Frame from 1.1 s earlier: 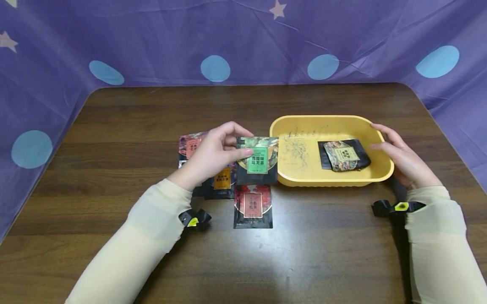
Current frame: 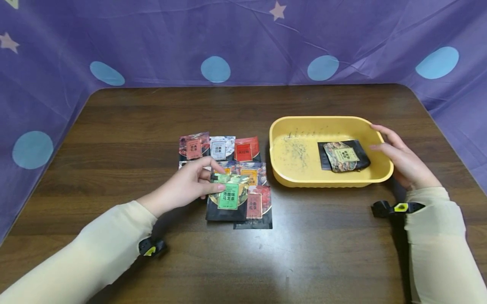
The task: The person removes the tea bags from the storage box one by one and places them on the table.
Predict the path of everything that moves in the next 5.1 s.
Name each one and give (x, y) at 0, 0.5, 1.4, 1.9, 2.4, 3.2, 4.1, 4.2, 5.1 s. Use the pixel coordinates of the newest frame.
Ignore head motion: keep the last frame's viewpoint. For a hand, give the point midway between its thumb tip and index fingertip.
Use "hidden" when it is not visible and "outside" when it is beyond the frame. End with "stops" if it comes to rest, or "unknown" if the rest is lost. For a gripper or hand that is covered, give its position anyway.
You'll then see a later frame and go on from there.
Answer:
green-label oolong tea bag: (228, 198) (220, 205) (219, 206) (219, 206) (219, 206) (215, 196) stops
left hand: (218, 181) (210, 190) (209, 191) (210, 190) (212, 187) (247, 174) (302, 152) (308, 150) (337, 145)

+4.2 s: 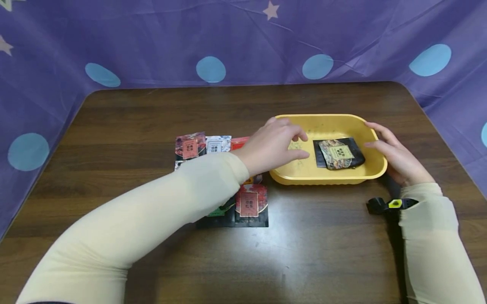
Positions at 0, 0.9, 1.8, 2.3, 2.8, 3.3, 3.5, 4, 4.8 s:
pale-yellow-label oolong tea bag: (341, 153) (341, 153) (341, 153) (343, 152) (342, 156) (345, 153) (348, 146) (345, 143) (328, 138)
left hand: (302, 148) (331, 143) (330, 152) (330, 158) (328, 158) (332, 157) (333, 153) (333, 140) (319, 120)

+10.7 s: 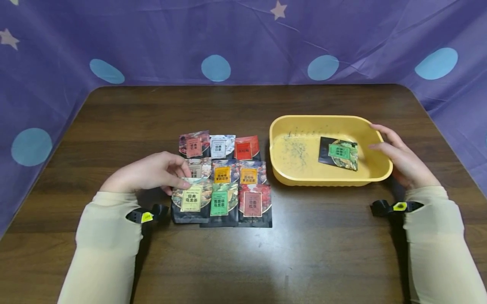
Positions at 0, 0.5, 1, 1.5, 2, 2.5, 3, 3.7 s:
left hand: (185, 183) (185, 185) (184, 185) (183, 185) (183, 185) (183, 184) (184, 183) (200, 162)

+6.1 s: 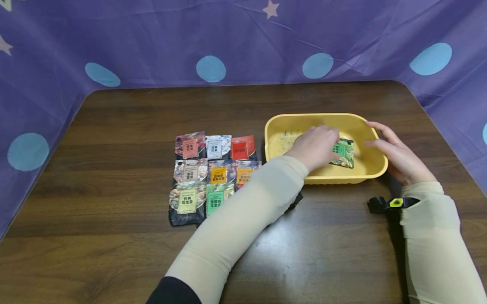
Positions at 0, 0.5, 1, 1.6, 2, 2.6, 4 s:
left hand: (332, 151) (337, 157) (328, 163) (328, 162) (329, 158) (330, 152) (317, 140)

